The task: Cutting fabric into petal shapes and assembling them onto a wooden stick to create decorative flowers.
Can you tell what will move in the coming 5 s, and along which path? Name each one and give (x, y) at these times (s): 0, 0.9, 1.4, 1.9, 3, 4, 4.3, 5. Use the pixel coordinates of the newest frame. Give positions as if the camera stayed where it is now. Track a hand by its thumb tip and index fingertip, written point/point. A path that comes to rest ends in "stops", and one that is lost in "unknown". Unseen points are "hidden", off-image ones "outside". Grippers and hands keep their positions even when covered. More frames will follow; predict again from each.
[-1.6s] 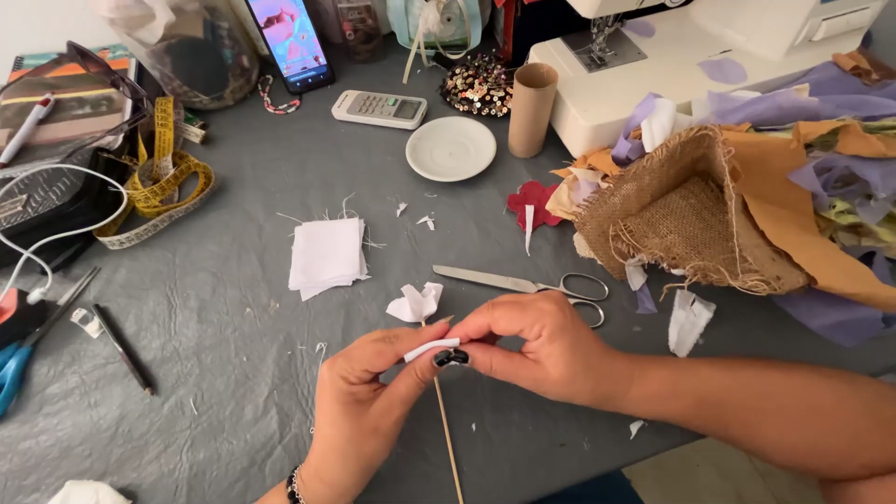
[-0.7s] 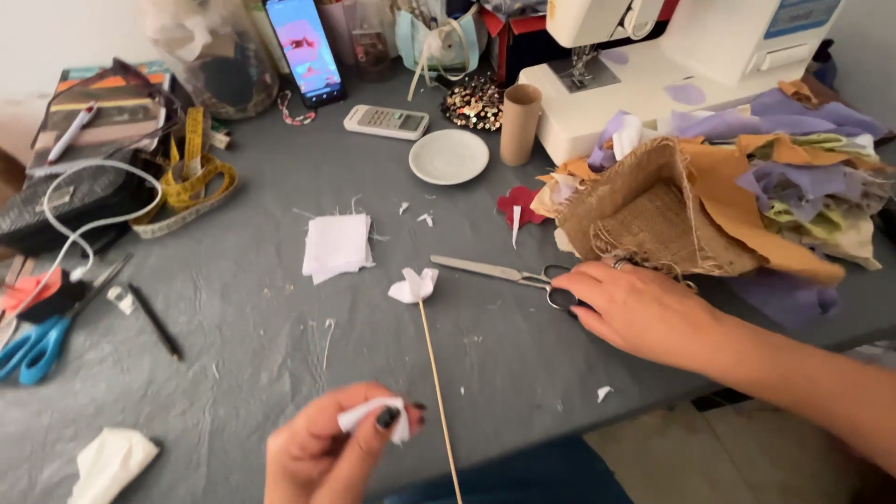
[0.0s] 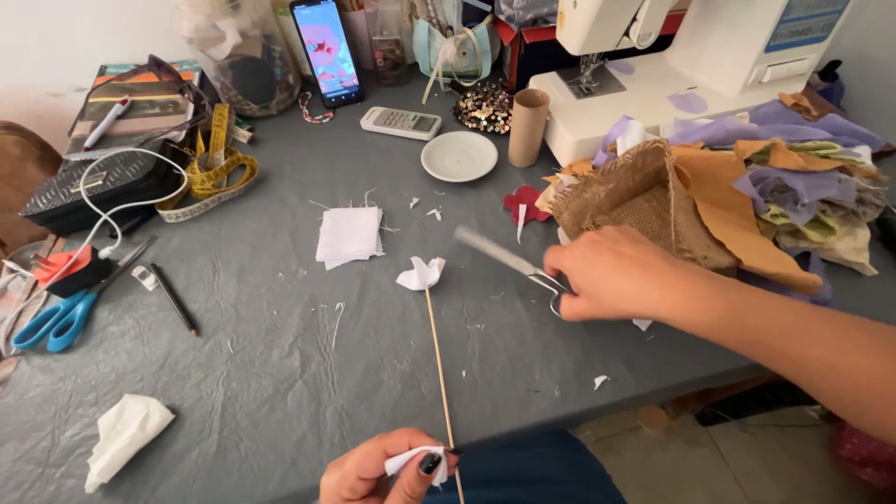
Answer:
silver scissors: (521, 265) (505, 202) (485, 238) (492, 241) (496, 228) (493, 237) (492, 238) (450, 268)
white fabric petal piece: (417, 459) (446, 274) (442, 301) (437, 304) (428, 293) (433, 294) (434, 294) (393, 259)
left hand: (436, 456)/(444, 453) (451, 276)/(451, 270) (441, 305)/(449, 299) (460, 311)/(460, 294) (443, 299)/(443, 296) (447, 300)/(454, 299) (445, 299)/(454, 299) (407, 262)/(417, 261)
right hand: (570, 299)/(560, 283) (459, 287)/(476, 260) (463, 300)/(469, 285) (465, 299)/(488, 282) (460, 291)/(479, 278) (465, 291)/(488, 278) (464, 291)/(487, 278) (462, 361)/(469, 293)

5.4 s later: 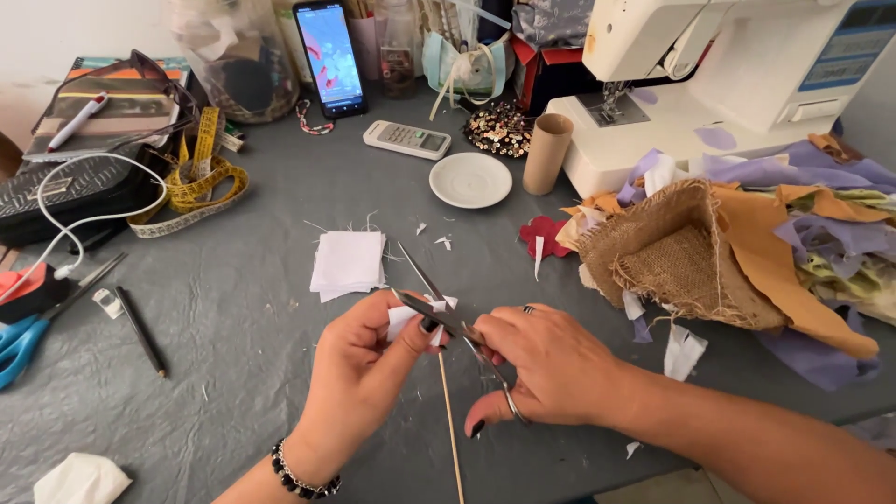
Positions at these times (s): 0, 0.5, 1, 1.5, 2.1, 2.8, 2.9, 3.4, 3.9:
silver scissors: (456, 326) (453, 328) (505, 305) (496, 316) (564, 269) (477, 316) (471, 324) (480, 324) (482, 325)
white fabric petal piece: (409, 321) (407, 326) (420, 327) (452, 367) (458, 326) (416, 289) (419, 286) (428, 291) (430, 299)
left hand: (428, 321)/(438, 323) (428, 322)/(437, 333) (438, 330)/(448, 333) (465, 383)/(444, 360) (465, 345)/(465, 335) (425, 296)/(433, 297) (429, 291)/(437, 293) (438, 295)/(448, 291) (439, 301)/(451, 292)
right hand: (466, 436)/(497, 356) (458, 429)/(491, 362) (501, 400)/(500, 348) (470, 364)/(493, 346) (485, 325)/(518, 320) (491, 433)/(468, 365) (479, 439)/(474, 374) (479, 421)/(489, 372) (483, 424)/(494, 379)

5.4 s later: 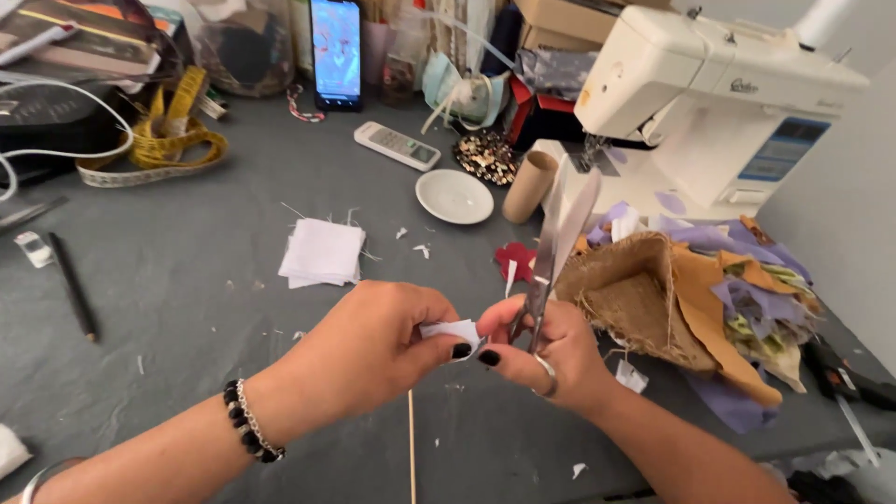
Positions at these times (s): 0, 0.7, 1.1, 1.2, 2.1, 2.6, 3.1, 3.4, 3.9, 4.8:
silver scissors: (539, 287) (526, 284) (483, 296) (483, 294) (484, 296) (503, 294) (523, 285) (541, 269) (551, 267) (487, 286)
white fabric petal piece: (452, 333) (458, 278) (454, 256) (453, 255) (451, 254) (439, 268) (458, 337) (465, 315) (461, 290) (458, 247)
left hand: (459, 343)/(438, 358) (464, 289)/(470, 292) (462, 266)/(467, 270) (462, 266)/(466, 277) (461, 260)/(456, 279) (450, 278)/(451, 289) (466, 338)/(450, 354) (474, 329)/(467, 339) (460, 297)/(465, 298) (470, 255)/(464, 268)
right hand: (483, 349)/(480, 334) (512, 371)/(487, 324) (460, 387)/(481, 352) (453, 380)/(480, 353) (455, 383)/(480, 357) (494, 381)/(482, 349) (484, 340)/(488, 338) (495, 325)/(496, 331) (497, 317)/(502, 315) (462, 366)/(482, 344)

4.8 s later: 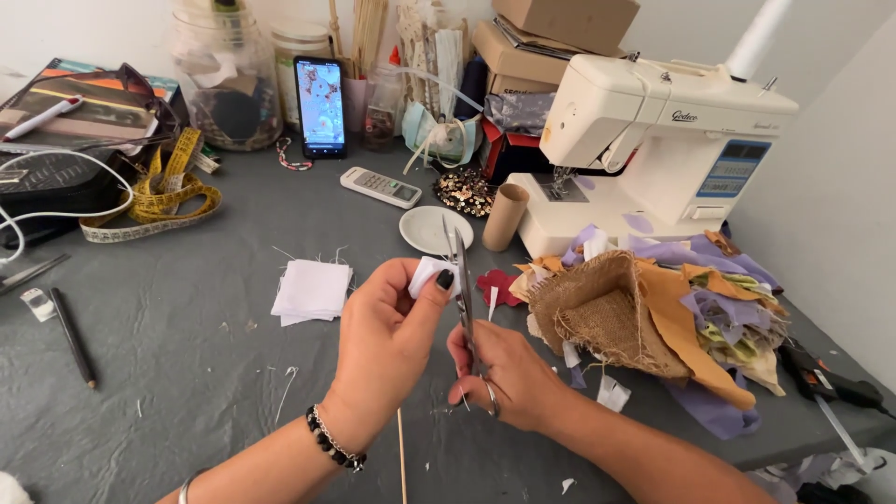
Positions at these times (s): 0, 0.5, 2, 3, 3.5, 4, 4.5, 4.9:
white fabric petal piece: (433, 276) (419, 278) (410, 343) (401, 340) (416, 327) (392, 315) (364, 319) (316, 402)
wooden stick with white fabric flower: (400, 427) (400, 427) (400, 427) (400, 427) (400, 427) (400, 427) (400, 427) (397, 467)
left hand: (443, 282)/(440, 295) (423, 287)/(433, 285) (409, 356)/(434, 332) (376, 332)/(366, 338) (385, 343)/(395, 306) (366, 336)/(366, 296) (348, 341)/(345, 297) (290, 399)/(301, 384)
right hand: (442, 386)/(463, 367) (442, 401)/(475, 372) (448, 338)/(419, 325) (473, 323)/(465, 332) (450, 331)/(458, 286) (542, 440)/(611, 418) (563, 481)/(546, 457) (377, 410)/(409, 415)

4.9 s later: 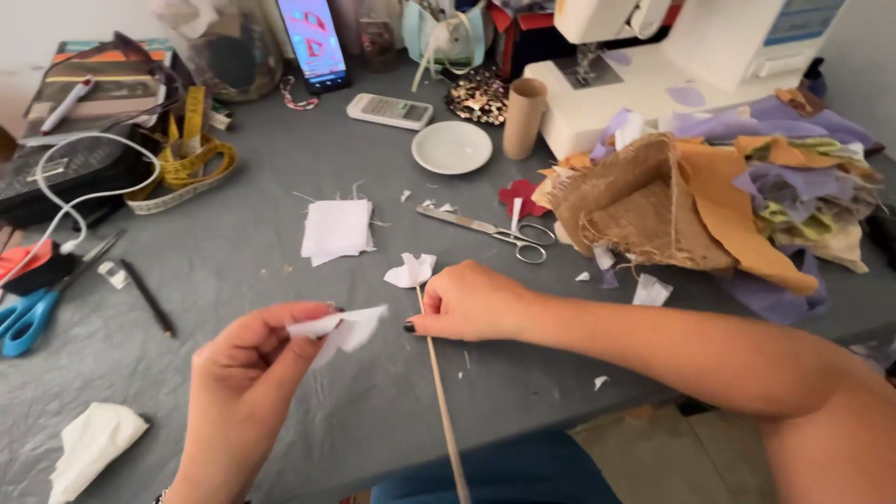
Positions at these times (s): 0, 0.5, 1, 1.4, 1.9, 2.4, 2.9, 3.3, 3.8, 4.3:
white fabric petal piece: (343, 328) (374, 336) (409, 340) (428, 331) (476, 336) (539, 476) outside outside outside outside
wooden stick with white fabric flower: (437, 375) (458, 252) (497, 238) (475, 290) (451, 233) (489, 361) (515, 463) outside outside outside
left hand: (318, 328)/(328, 313) (355, 338)/(384, 326) (386, 344)/(414, 329) (402, 347)/(423, 321) (435, 335)/(468, 312) (445, 445)/(485, 373) outside/(500, 442) outside outside outside
right hand: (412, 328)/(442, 330) (469, 227)/(466, 227) (495, 245)/(491, 236) (474, 304)/(463, 294) (492, 371)/(473, 347) outside outside outside outside outside

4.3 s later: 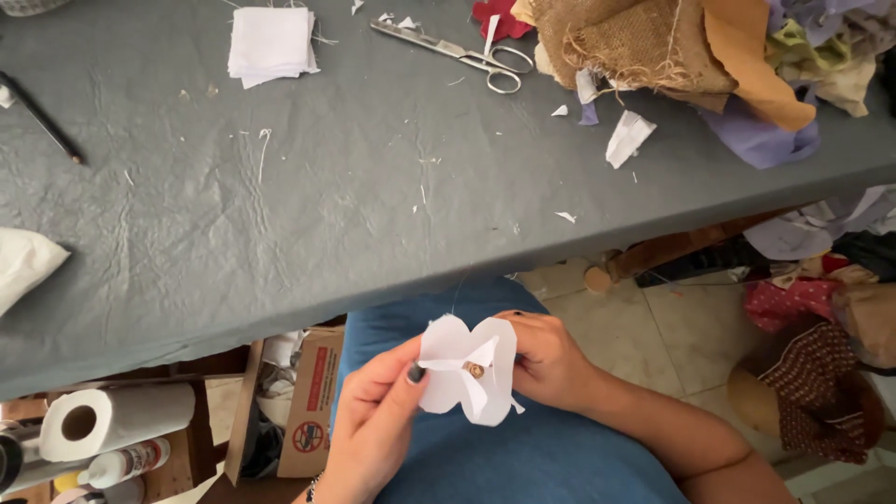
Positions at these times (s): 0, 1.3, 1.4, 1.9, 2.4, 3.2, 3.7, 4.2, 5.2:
white fabric petal piece: (462, 367) (379, 55) (361, 17) outside outside stops
wooden stick with white fabric flower: (475, 371) outside outside outside outside outside outside outside outside
left hand: (423, 376)/(440, 336) (341, 4)/(359, 11) outside outside outside outside outside outside outside
right hand: (479, 355)/(486, 361) (391, 75)/outside (374, 84)/outside (343, 6)/(343, 4) outside outside outside outside outside

